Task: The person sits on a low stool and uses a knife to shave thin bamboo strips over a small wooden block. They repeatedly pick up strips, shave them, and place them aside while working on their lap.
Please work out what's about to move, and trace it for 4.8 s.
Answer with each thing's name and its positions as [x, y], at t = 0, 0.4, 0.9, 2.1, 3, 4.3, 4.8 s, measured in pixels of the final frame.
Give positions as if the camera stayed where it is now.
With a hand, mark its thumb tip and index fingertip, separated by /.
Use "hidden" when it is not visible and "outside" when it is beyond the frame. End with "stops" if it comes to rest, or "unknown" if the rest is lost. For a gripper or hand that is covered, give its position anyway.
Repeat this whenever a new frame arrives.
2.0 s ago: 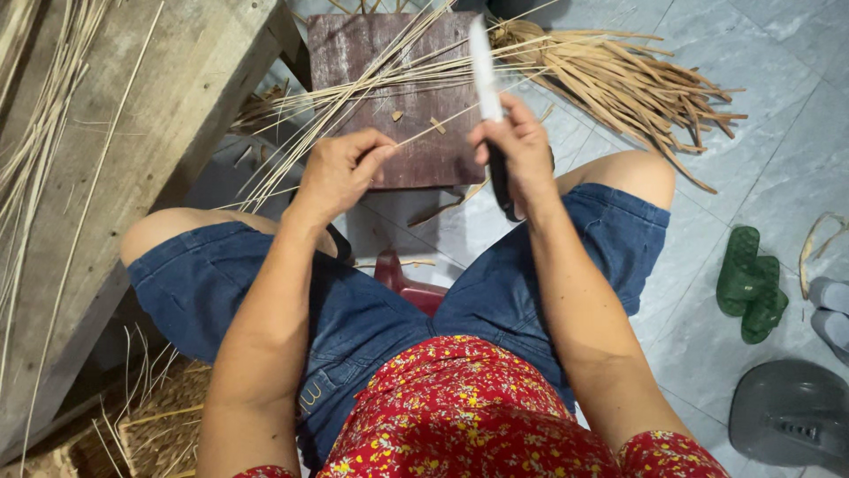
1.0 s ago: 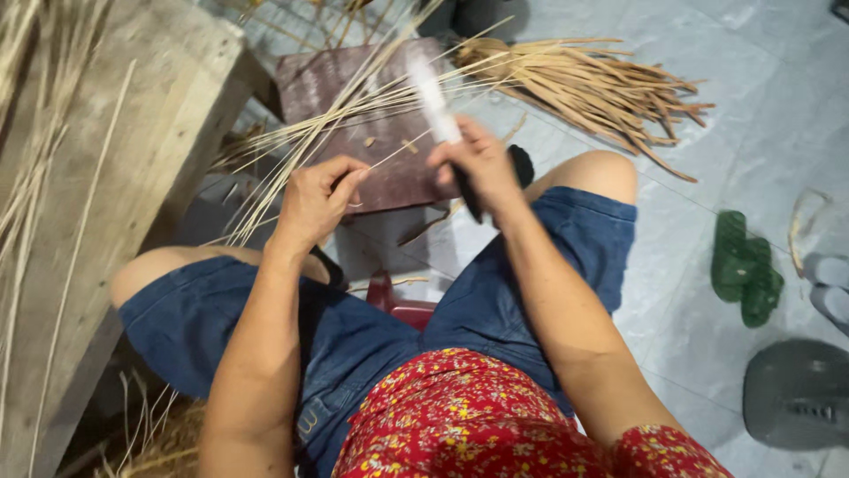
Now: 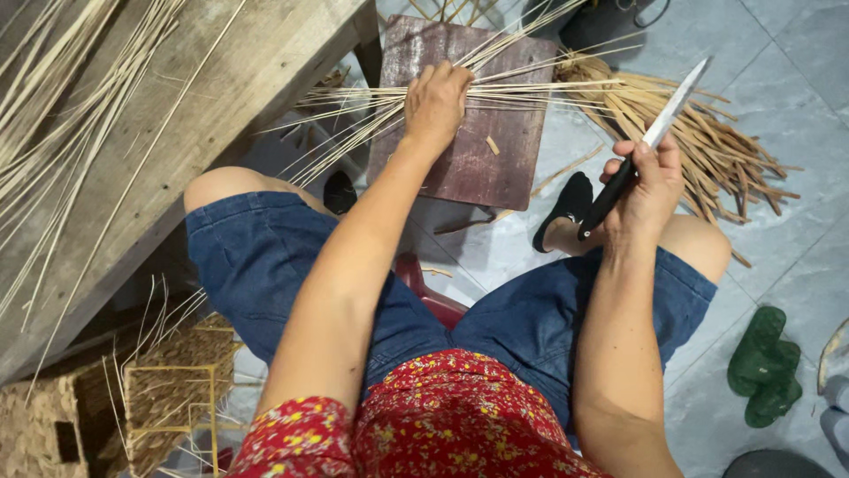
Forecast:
black-handled knife: [643, 149] [643, 144] [625, 140] [588, 147] [589, 137] [513, 155] [652, 146]
long thin bamboo strip: [133, 179] [133, 179] [86, 228] [541, 137] [575, 136] [506, 169] [546, 148]
left hand: [468, 86]/[468, 78] [378, 75]/[379, 66] [180, 152]/[161, 154] [448, 137]/[449, 126] [391, 140]/[393, 136] [446, 165]/[448, 158] [399, 145]/[400, 140]
right hand: [644, 143]/[652, 132] [640, 140]/[649, 127] [625, 135]/[629, 121] [586, 151]/[596, 125] [585, 139]/[589, 118] [508, 165]/[506, 143] [650, 146]/[661, 124]

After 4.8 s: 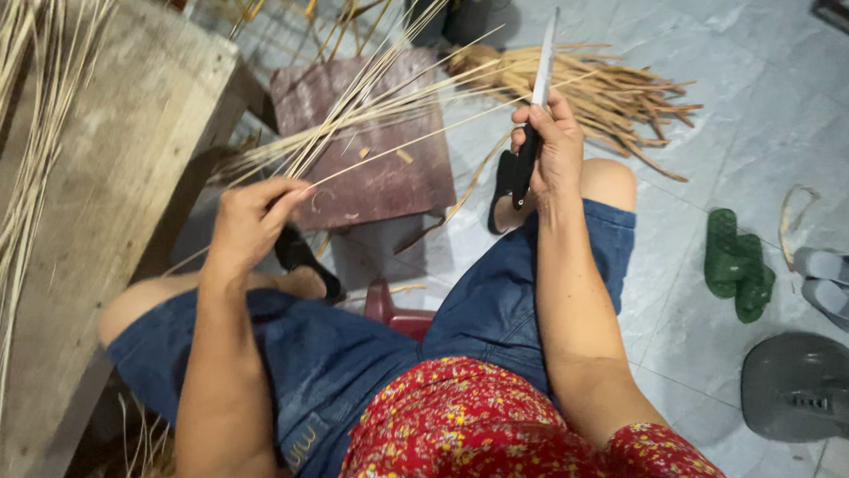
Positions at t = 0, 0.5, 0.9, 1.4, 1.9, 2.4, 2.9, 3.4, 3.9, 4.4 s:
black-handled knife: [537, 109] [425, 175] [438, 159] [403, 174] [475, 125] [583, 94] [393, 184] [463, 127] [407, 178] [401, 174]
long thin bamboo strip: [365, 162] [329, 185] [303, 152] [389, 159] [355, 153] [297, 141] [397, 92] [483, 89] [459, 82] [516, 85]
left hand: [305, 190]/[306, 185] [329, 188]/[328, 178] [296, 161]/[299, 152] [349, 181]/[351, 171] [312, 176]/[311, 167] [232, 168]/[233, 162] [348, 180]/[349, 180] [328, 196]/[327, 197] [355, 186]/[354, 183] [352, 188]/[352, 189]
right hand: [535, 109]/[537, 87] [429, 183]/[424, 146] [434, 160]/[426, 144] [403, 182]/[393, 147] [472, 125]/[473, 101] [582, 88]/[595, 66] [398, 195]/[383, 155] [461, 126]/[458, 107] [412, 182]/[401, 147] [403, 180]/[393, 150]

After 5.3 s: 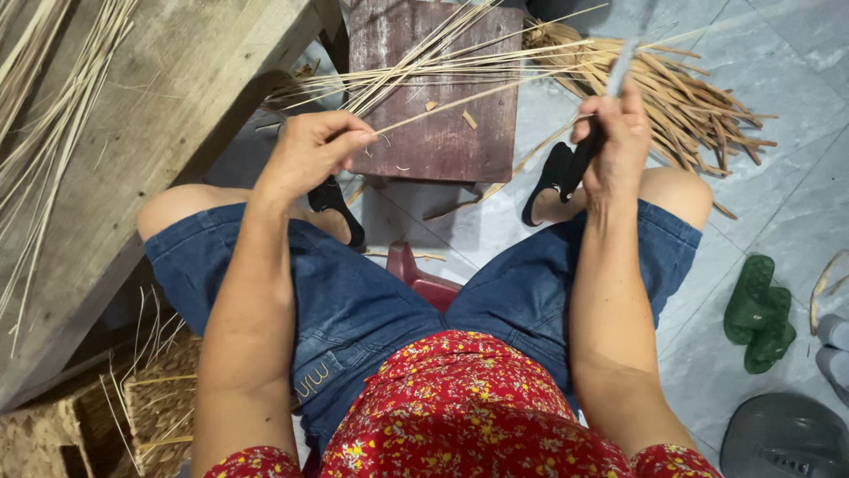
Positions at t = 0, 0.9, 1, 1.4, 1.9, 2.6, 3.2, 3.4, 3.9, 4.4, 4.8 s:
black-handled knife: [610, 96] [549, 111] [519, 119] [516, 114] [549, 108] [465, 148] [557, 120] [492, 133] [586, 109] [528, 180] [465, 222]
long thin bamboo strip: [564, 70] [591, 81] [583, 83] [553, 84] [517, 93] [338, 164] [283, 167] [298, 159] [264, 156] [269, 271] [287, 313]
left hand: [369, 135]/[373, 138] [329, 124]/[329, 120] [360, 132]/[357, 117] [413, 133]/[417, 127] [383, 123]/[388, 116] [421, 143]/[426, 133] [388, 126]/[391, 122] [409, 140]/[407, 135] [385, 117]/[385, 108] [400, 210]/[403, 196] [439, 199]/[440, 189]
right hand: [601, 96]/[607, 72] [544, 113]/[552, 90] [515, 124]/[518, 103] [513, 121]/[515, 95] [546, 109]/[555, 86] [465, 153]/[461, 124] [551, 114]/[562, 85] [495, 141]/[496, 105] [586, 120]/[589, 82] [532, 185]/[527, 126] [468, 230]/[454, 173]

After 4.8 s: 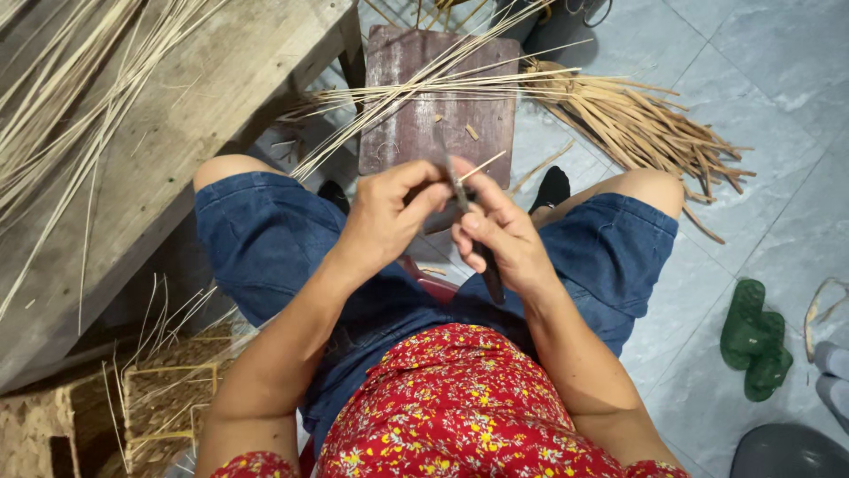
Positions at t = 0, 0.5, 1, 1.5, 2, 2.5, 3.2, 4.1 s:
black-handled knife: [467, 212] [576, 159] [582, 158] [524, 208] [516, 213] [511, 215] stops
long thin bamboo strip: [292, 285] [419, 148] [299, 232] [332, 272] [335, 266] stops
left hand: [444, 186]/[446, 178] [418, 153]/[424, 141] [422, 141]/[430, 132] [461, 194]/[476, 174] [462, 190]/[477, 173] [467, 189]/[478, 168] [467, 186]/[475, 168] [461, 192]/[476, 168]
right hand: [470, 218]/[459, 166] [589, 159]/[575, 123] [593, 162]/[575, 129] [548, 218]/[509, 159] [538, 227]/[513, 166] [534, 225]/[507, 166] [531, 229]/[504, 169] [529, 233]/[508, 170]

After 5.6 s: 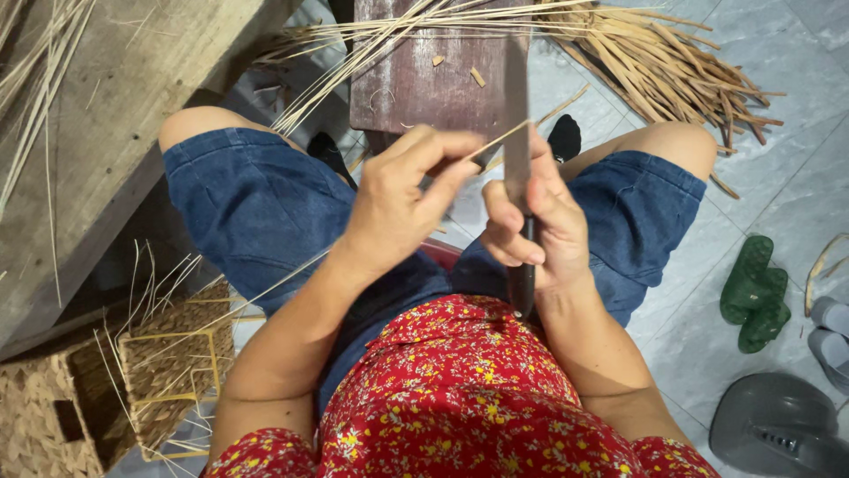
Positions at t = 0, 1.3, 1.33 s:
black-handled knife: [519, 179] [394, 238] [394, 238]
long thin bamboo strip: [318, 256] [438, 112] [441, 109]
right hand: [542, 181]/[518, 128] [410, 232]/[377, 209] [408, 233]/[376, 212]

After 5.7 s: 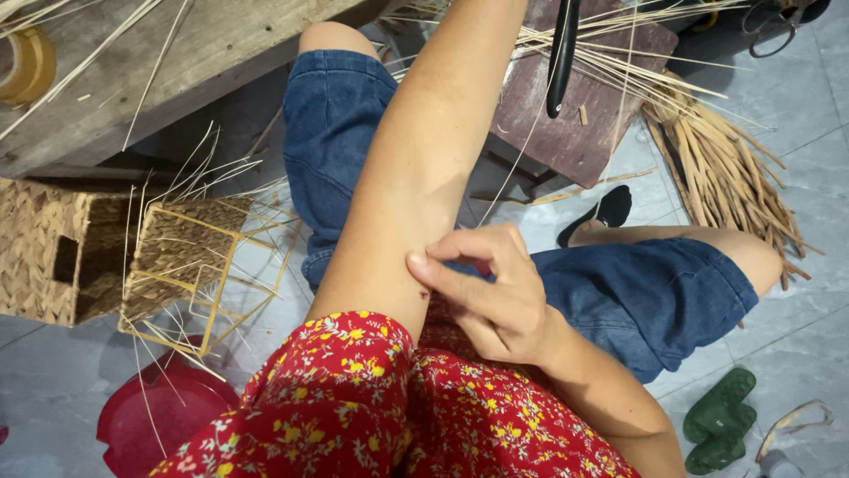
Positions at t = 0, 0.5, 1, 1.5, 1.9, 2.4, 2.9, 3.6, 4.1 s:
black-handled knife: hidden hidden [559, 52] [583, 101] [575, 99] [528, 177] [633, 179] [651, 182] [625, 170]
long thin bamboo strip: hidden hidden [515, 144] [572, 121] [636, 65] [551, 62] [519, 59] [496, 57] [543, 53]
right hand: [459, 295]/[419, 261] [573, 275]/[538, 259] [668, 171]/[667, 157] [537, 164]/[591, 121] [572, 160]/[591, 128] [530, 186]/[524, 166] [622, 176]/[629, 163] [647, 181]/[647, 171] [624, 168]/[614, 162]

